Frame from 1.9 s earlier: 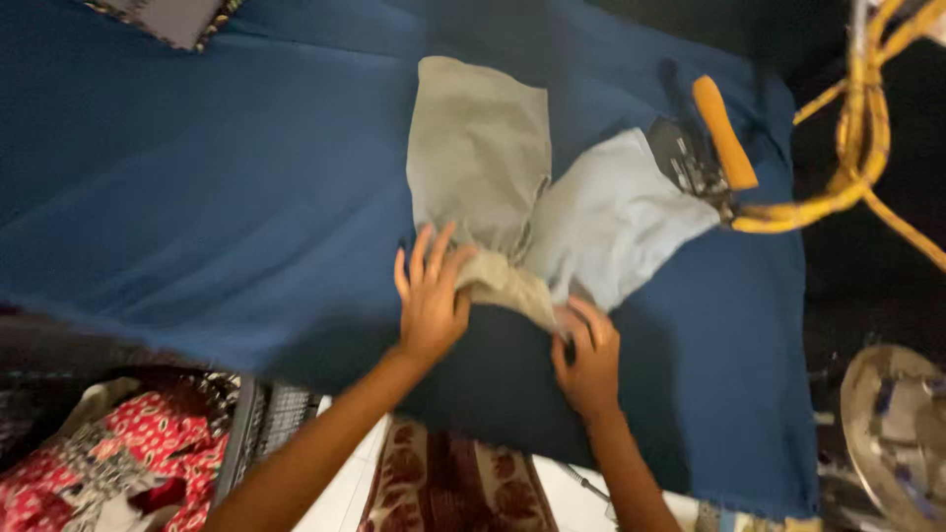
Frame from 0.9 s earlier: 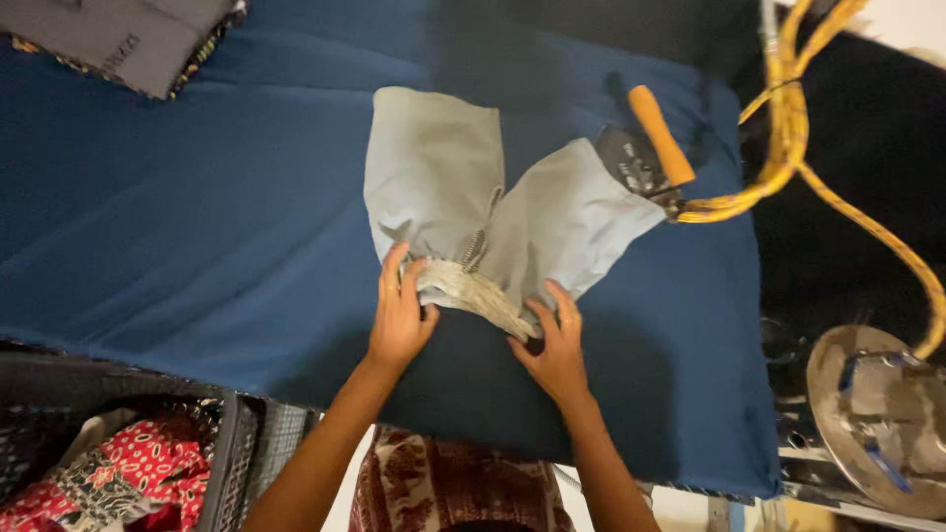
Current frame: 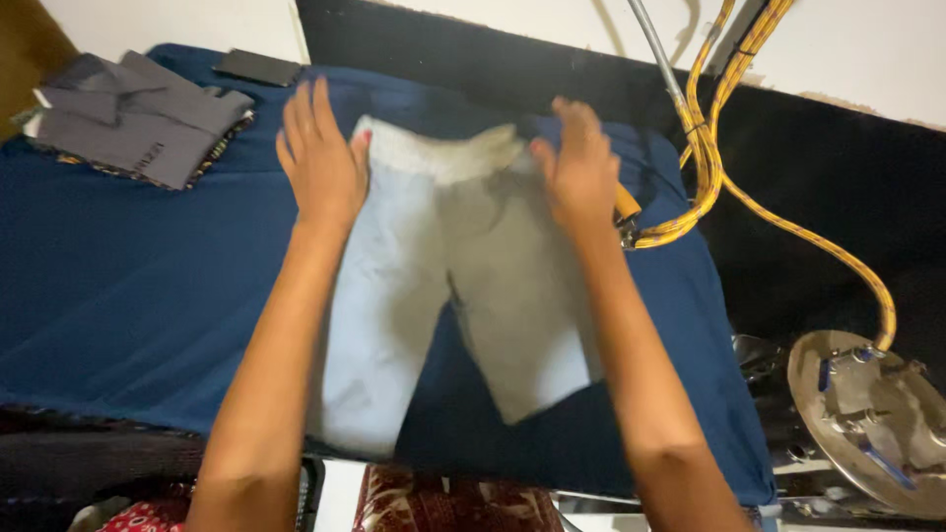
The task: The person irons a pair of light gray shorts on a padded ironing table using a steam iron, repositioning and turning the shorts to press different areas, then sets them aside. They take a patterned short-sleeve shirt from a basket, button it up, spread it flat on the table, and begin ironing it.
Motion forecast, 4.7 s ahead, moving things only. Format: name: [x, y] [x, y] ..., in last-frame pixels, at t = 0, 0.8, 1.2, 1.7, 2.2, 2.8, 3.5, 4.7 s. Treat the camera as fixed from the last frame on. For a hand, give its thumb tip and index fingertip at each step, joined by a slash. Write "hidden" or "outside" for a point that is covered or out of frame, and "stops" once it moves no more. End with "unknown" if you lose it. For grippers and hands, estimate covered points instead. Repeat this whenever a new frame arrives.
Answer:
light gray shorts: [448, 259] [434, 297] stops
steam iron with orange handle: [621, 214] [601, 212] [611, 261] [494, 263] [541, 356] [504, 300] [502, 262] [387, 257]
left hand: [371, 132]/[333, 83] [531, 383]/[512, 324] [475, 298]/[471, 278] [434, 287]/[420, 252] [445, 295]/[417, 252] [435, 293]/[431, 263] [436, 297]/[429, 262] [305, 288]/[291, 299]
right hand: [539, 148]/[560, 109] [593, 187]/[616, 173] [614, 234]/[615, 227] [494, 237]/[508, 226] [550, 353]/[536, 318] [505, 286]/[495, 270] [498, 237]/[510, 214] [384, 236]/[395, 213]

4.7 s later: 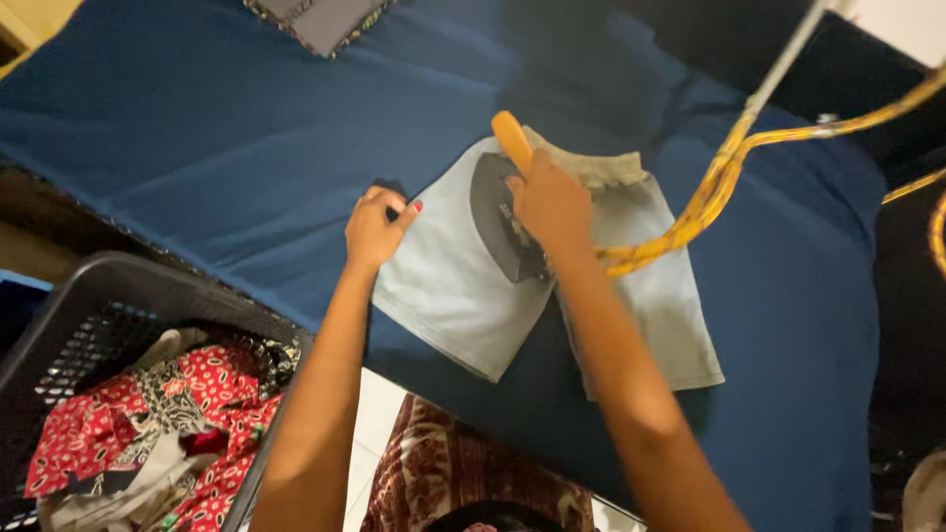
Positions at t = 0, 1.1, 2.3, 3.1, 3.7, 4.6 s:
steam iron with orange handle: [514, 204] [467, 302] [593, 352] [624, 247] [618, 284] [636, 309]
left hand: [419, 206]/[401, 212] [384, 144]/[397, 168] [449, 198]/[435, 163] [466, 203]/[461, 189] [547, 230]/[543, 188] [549, 232]/[541, 191]
right hand: [517, 179]/[537, 156] [484, 280]/[449, 257] [589, 347]/[583, 299] [626, 222]/[646, 214] [631, 265]/[649, 238] [671, 298]/[679, 281]

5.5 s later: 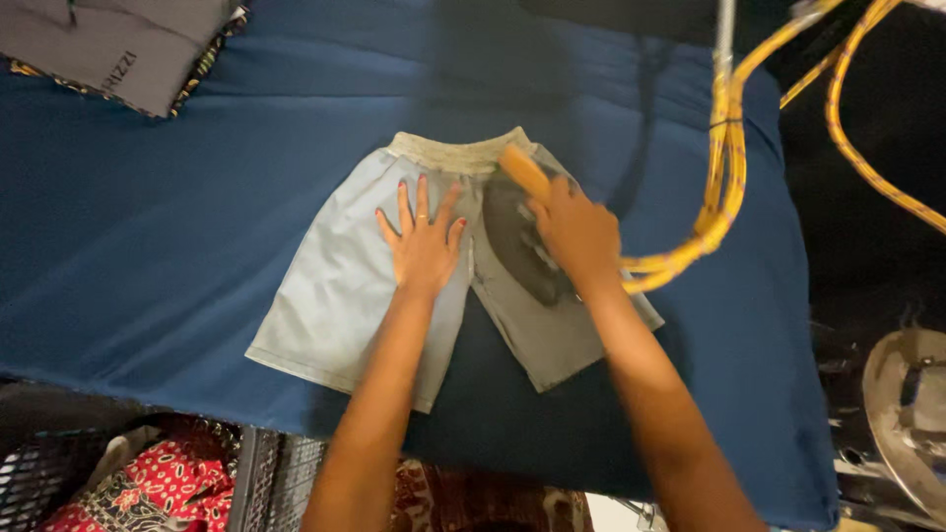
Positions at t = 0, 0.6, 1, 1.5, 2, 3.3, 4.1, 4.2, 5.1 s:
steam iron with orange handle: [532, 225] [597, 345] [566, 223] [588, 324] [534, 232] [360, 247] [341, 348] [357, 347] [427, 332]
left hand: [463, 225]/[456, 187] [460, 232]/[461, 200] [464, 231]/[464, 197] [465, 230]/[466, 198] [439, 212]/[425, 164] [315, 234]/[310, 237] [281, 199]/[301, 211] [317, 205]/[297, 209] [344, 238]/[293, 211]
right hand: [530, 203]/[558, 195] [595, 333]/[600, 303] [567, 189]/[591, 177] [616, 322]/[587, 290] [552, 197]/[566, 174] [393, 220]/[399, 201] [414, 294]/[367, 275] [427, 288]/[402, 277] [486, 282]/[454, 259]

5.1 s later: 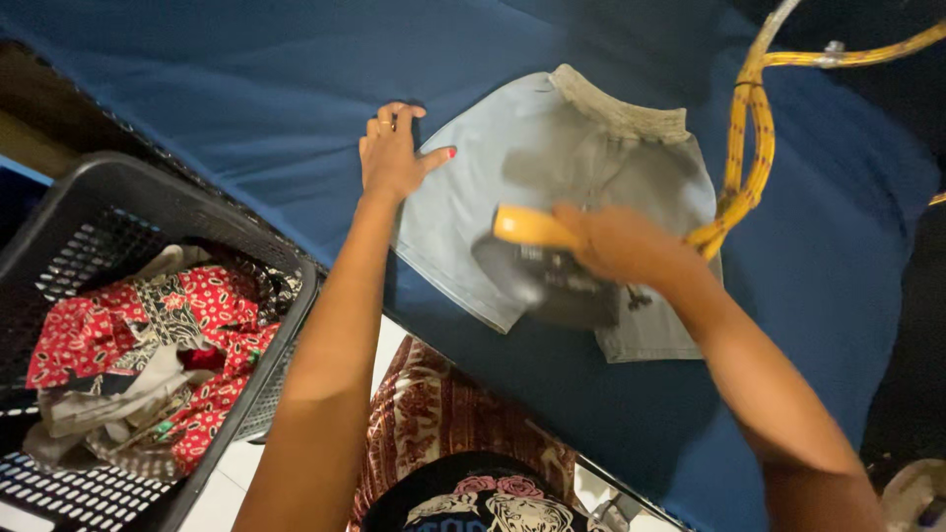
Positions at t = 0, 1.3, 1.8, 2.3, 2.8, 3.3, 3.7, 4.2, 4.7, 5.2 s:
light gray shorts: [569, 219] [569, 219] [569, 219] [569, 219] [781, 50] [602, 178] [588, 175] stops
steam iron with orange handle: [554, 263] [706, 344] [754, 267] [830, 250] [830, 250] [830, 250] [775, 248] [747, 271] [672, 245] [612, 230]
left hand: [455, 154]/[420, 109] [432, 159]/[416, 123] [423, 164]/[407, 127] [538, 113]/[504, 58] outside [445, 111]/[467, 95] [494, 195]/[451, 159] [504, 189]/[482, 145] [525, 222]/[536, 181] [502, 180]/[527, 140]
right hand: [581, 250]/[558, 216] [676, 336]/[674, 299] [735, 258]/[753, 243] [725, 189]/[762, 154] [912, 40]/outside [575, 324]/[589, 284] [793, 205]/[837, 202] [755, 268]/[758, 246] [675, 212]/[698, 189] [599, 203]/[615, 179]

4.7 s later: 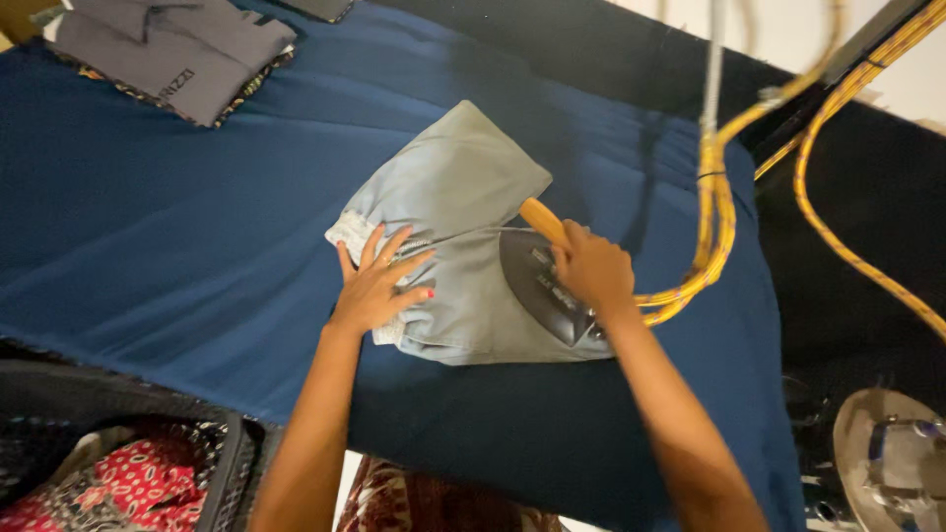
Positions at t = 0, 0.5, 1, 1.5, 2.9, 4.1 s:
steam iron with orange handle: [554, 278] [495, 283] [561, 290] [568, 315] [531, 215] [477, 175]
left hand: [428, 297]/[428, 258] [398, 267]/[408, 226] [407, 276]/[412, 249] [408, 274]/[404, 230] [386, 241]/[377, 211] [393, 249]/[383, 222]
right hand: [553, 247]/[565, 222] [485, 260]/[492, 236] [552, 273]/[558, 250] [571, 308]/[566, 278] [540, 188]/[546, 162] [478, 169]/[494, 151]

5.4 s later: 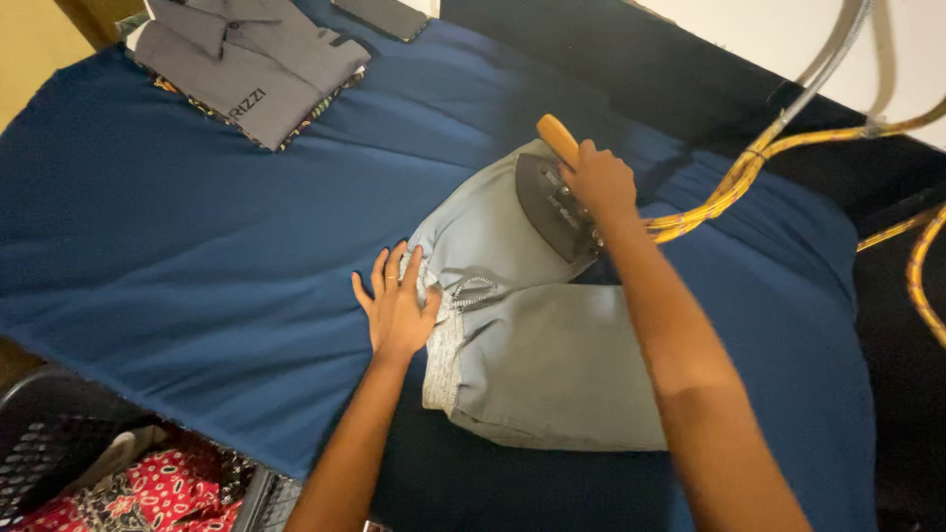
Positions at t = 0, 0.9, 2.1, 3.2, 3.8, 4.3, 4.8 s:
steam iron with orange handle: [565, 195] [534, 225] [537, 250] [571, 191] [484, 244] [600, 218] [692, 255]
left hand: [433, 292]/[418, 251] [435, 287]/[422, 250] [429, 288]/[422, 243] [425, 294]/[425, 253] [424, 285]/[410, 239] [419, 289]/[409, 244] [406, 270]/[391, 230]
right hand: [562, 167]/[586, 160] [540, 208]/[541, 186] [552, 230]/[552, 213] [591, 155]/[600, 151] [499, 219]/[500, 207] [619, 185]/[625, 180] [680, 225]/[711, 192]

